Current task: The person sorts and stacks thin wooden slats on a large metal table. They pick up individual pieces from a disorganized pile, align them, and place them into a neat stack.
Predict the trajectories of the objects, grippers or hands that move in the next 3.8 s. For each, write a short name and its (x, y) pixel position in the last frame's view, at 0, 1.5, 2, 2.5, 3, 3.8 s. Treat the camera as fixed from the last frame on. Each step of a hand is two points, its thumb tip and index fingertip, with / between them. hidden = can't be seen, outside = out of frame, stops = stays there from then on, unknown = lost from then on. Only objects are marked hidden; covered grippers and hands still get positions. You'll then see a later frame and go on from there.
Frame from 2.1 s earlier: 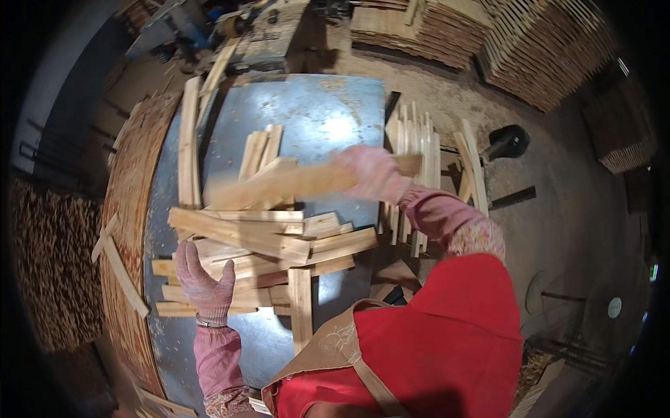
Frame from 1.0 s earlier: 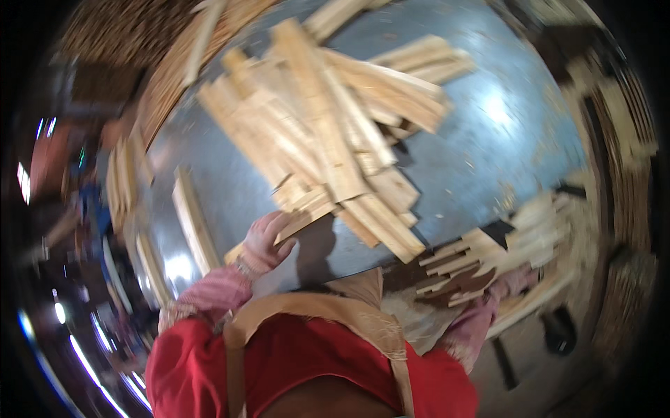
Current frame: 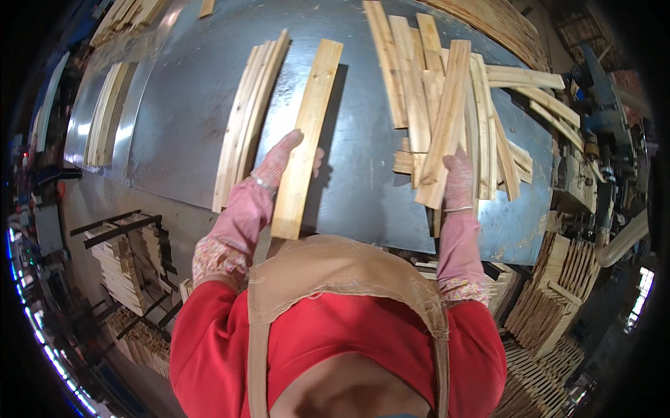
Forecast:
pale wooden slat: (307, 136) (253, 132) (253, 132) (253, 132) hidden hidden
pale wooden slat: (447, 120) (261, 134) (261, 134) (261, 134) hidden hidden
pale wooden slat: hidden (438, 144) (396, 130) (332, 135) (271, 129) hidden
pale wooden slat: hidden (457, 146) (417, 150) (408, 84) (385, 87) (274, 125)
left hand: (298, 132)/(315, 143) (311, 146)/(299, 126) (401, 154)/(397, 146) (329, 174)/(322, 151) (263, 189)/(246, 164) (243, 145)/(229, 133)
right hand: (448, 156)/(449, 137) (434, 219)/(463, 201) (405, 189)/(401, 176) (362, 151)/(382, 136) (382, 148)/(391, 144) (382, 93)/(398, 91)

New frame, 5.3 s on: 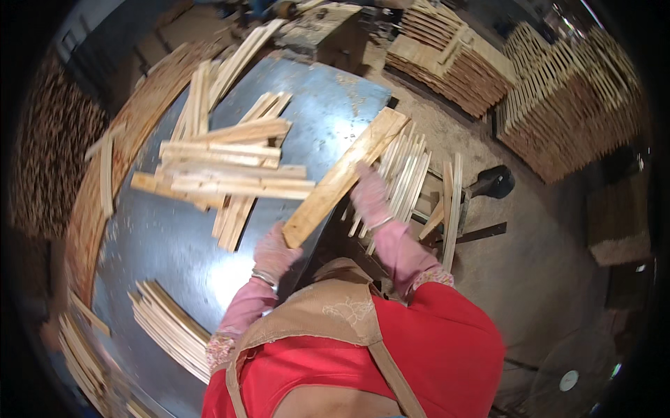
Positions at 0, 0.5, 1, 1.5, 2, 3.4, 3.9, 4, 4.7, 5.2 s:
wide yellowish wooden slat: (345, 176) (419, 196) (408, 197) hidden hidden hidden hidden hidden hidden hidden
pale wooden slat: (243, 186) (243, 186) (243, 186) (243, 186) (219, 186) (186, 319) (179, 327) stops
pale curved wooden slat: (236, 170) (236, 170) (236, 170) (236, 170) (216, 175) (195, 299) (167, 374) (186, 361) (194, 397) (195, 403)
yellowish wooden slat: (173, 190) (173, 190) (173, 190) (173, 190) (173, 190) (173, 190) (173, 190) (173, 190) (178, 202) (184, 244)
left hand: (299, 248)/(282, 224) (349, 253)/(342, 229) (348, 262)/(337, 253) (335, 248)/(323, 237) (289, 243)/(276, 241) (234, 347)/(215, 342) (204, 374)/(194, 370) (209, 364)/(200, 357) (220, 403)/(218, 415) (194, 256)/(204, 248)
right hand: (358, 165)/(358, 156) (414, 197)/(418, 202) (410, 198)/(406, 207) (394, 153)/(401, 150) (290, 192)/(278, 178) (260, 318)/(252, 303) (215, 353)/(207, 346) (185, 350)/(182, 342) (212, 221)/(202, 193) (210, 231)/(212, 216)

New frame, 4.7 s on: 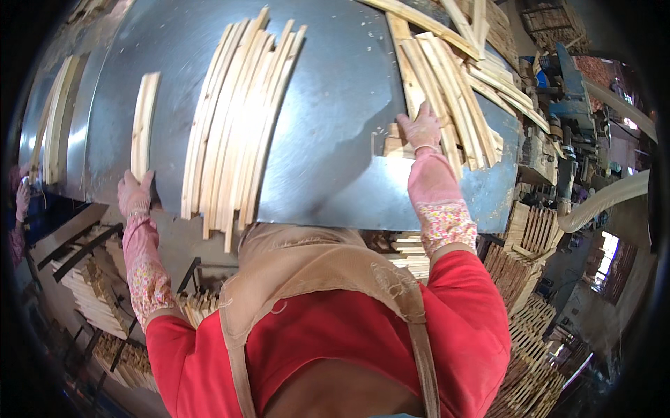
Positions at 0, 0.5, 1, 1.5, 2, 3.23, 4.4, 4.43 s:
pale curved wooden slat: (141, 136) (143, 155) (143, 155) (143, 155) (143, 155) hidden hidden hidden
yellowish wooden slat: (408, 68) (378, 90) (297, 94) (282, 99) hidden hidden hidden hidden
pale curved wooden slat: hidden (452, 104) (445, 94) (361, 106) (315, 77) (315, 77) hidden hidden
long curved wooden slat: (424, 21) (424, 21) (424, 21) (424, 21) (416, 17) (310, 17) (156, 139) (156, 139)
pale wooden slats: hidden hidden hidden (459, 11) (459, 11) (454, 6) (309, 122) (307, 123)
left hand: (151, 174)/(128, 174) (377, 114)/(376, 116) (279, 172)/(261, 142) (268, 174)/(246, 149) (281, 170)/(266, 139) (264, 69)/(249, 59) (218, 124)/(200, 111) (231, 133)/(216, 114)
right hand: (401, 117)/(427, 102) (401, 125)/(406, 117) (446, 126)/(448, 117) (350, 112)/(350, 103) (429, 38)/(433, 21) (454, 64)/(458, 61) (291, 199)/(289, 193) (297, 197)/(292, 191)

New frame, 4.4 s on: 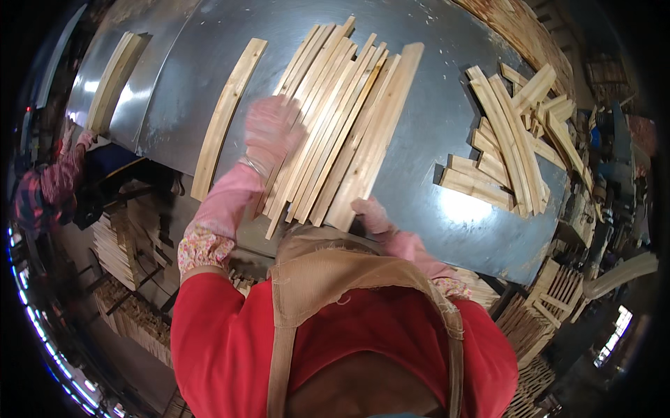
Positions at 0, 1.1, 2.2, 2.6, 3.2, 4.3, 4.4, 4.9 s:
pale wooden slats: (377, 136) (384, 131) (382, 144) (387, 137) (379, 98) hidden hidden hidden
curved yellowish wooden slat: (345, 136) (356, 144) (317, 131) (233, 98) (253, 74) hidden hidden hidden
pair of curved wooden slats: hidden hidden (496, 145) (496, 145) (509, 135) (445, 125) (431, 127) (354, 123)
tan curved wooden slat: hidden hidden (516, 150) (516, 143) (516, 138) (436, 151) (435, 151) (412, 124)
left hand: (303, 128)/(290, 107) (355, 193)/(337, 159) (296, 128)/(279, 118) (212, 116)/(197, 113) (402, 153)/(394, 126) (441, 176)/(418, 151) (426, 170)/(412, 149) (339, 186)/(328, 168)
right hand: (352, 204)/(348, 198) (373, 176)/(384, 160) (375, 132)/(376, 105) (391, 135)/(397, 130) (517, 186)/(525, 174) (425, 184)/(422, 175) (431, 173)/(419, 168) (418, 155)/(421, 145)

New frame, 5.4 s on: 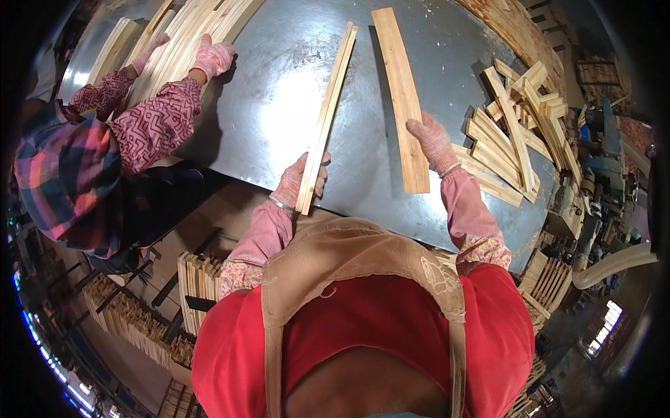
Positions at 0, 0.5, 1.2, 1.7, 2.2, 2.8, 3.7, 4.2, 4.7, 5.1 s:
pair of curved wooden slats: (328, 115) (348, 115) (367, 112) (382, 127) (382, 127) (382, 127) (382, 127) (376, 110) (360, 103) (359, 101)
tan curved wooden slat: (403, 99) (345, 92) (284, 100) (284, 100) (284, 100) (284, 100) (284, 100) hidden hidden hidden
rough-edged wooden slat: (513, 127) (513, 127) (508, 126) (452, 136) (436, 121) (222, 340) hidden hidden hidden hidden
yellowish wooden slat: hidden hidden (537, 136) (537, 136) (504, 114) (456, 70) (389, 138) (387, 120) hidden hidden
pale curved wooden slat: hidden hidden hidden hidden hidden hidden (506, 133) (521, 166) (481, 146) (449, 95)
left hand: (306, 150)/(327, 159) (331, 183)/(318, 173) (343, 182)/(335, 163) (445, 172)/(433, 153) (415, 189)/(403, 168) (257, 316)/(249, 321) (283, 235)/(281, 231) (364, 183)/(348, 156) (360, 167)/(341, 143) (366, 178)/(344, 140)
right hand: (408, 123)/(410, 113) (397, 113)/(389, 100) (506, 139)/(515, 126) (480, 136)/(480, 127) (513, 136)/(516, 118) (455, 75)/(451, 62) (400, 104)/(395, 113) (481, 183)/(493, 174) (442, 145)/(456, 142) (488, 127)/(510, 133)

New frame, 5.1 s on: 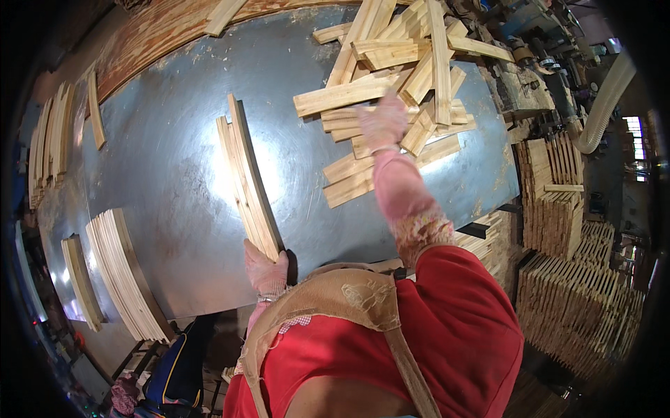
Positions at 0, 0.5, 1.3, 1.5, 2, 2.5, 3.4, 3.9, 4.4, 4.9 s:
pair of curved wooden slats: (241, 188) (226, 194) (226, 194) (226, 194) (226, 194) hidden hidden hidden hidden hidden
bark-edged wooden slat: hidden hidden (395, 107) (360, 123) (258, 169) (239, 208) (297, 412) (324, 384) hidden hidden
small bunch of pale slats: (441, 61) (441, 61) (424, 80) (383, 127) (317, 171) (300, 171) (264, 218) (285, 166) (274, 170) (262, 202)
left hand: (283, 254)/(243, 241) (321, 172)/(303, 147) (359, 173)/(347, 167) (324, 219)/(311, 216) (293, 279)/(283, 276) (281, 283)/(260, 271) (285, 383)/(297, 389) (289, 347)/(302, 345) (282, 327)/(283, 323) (266, 274)/(254, 263)
right hand: (352, 113)/(381, 94) (352, 167)/(368, 139) (416, 92)/(425, 85) (377, 123)/(380, 112) (319, 156)/(313, 145) (294, 154)/(328, 123) (252, 211)/(255, 197) (284, 159)/(291, 155) (273, 140)/(277, 145) (283, 171)/(298, 161)

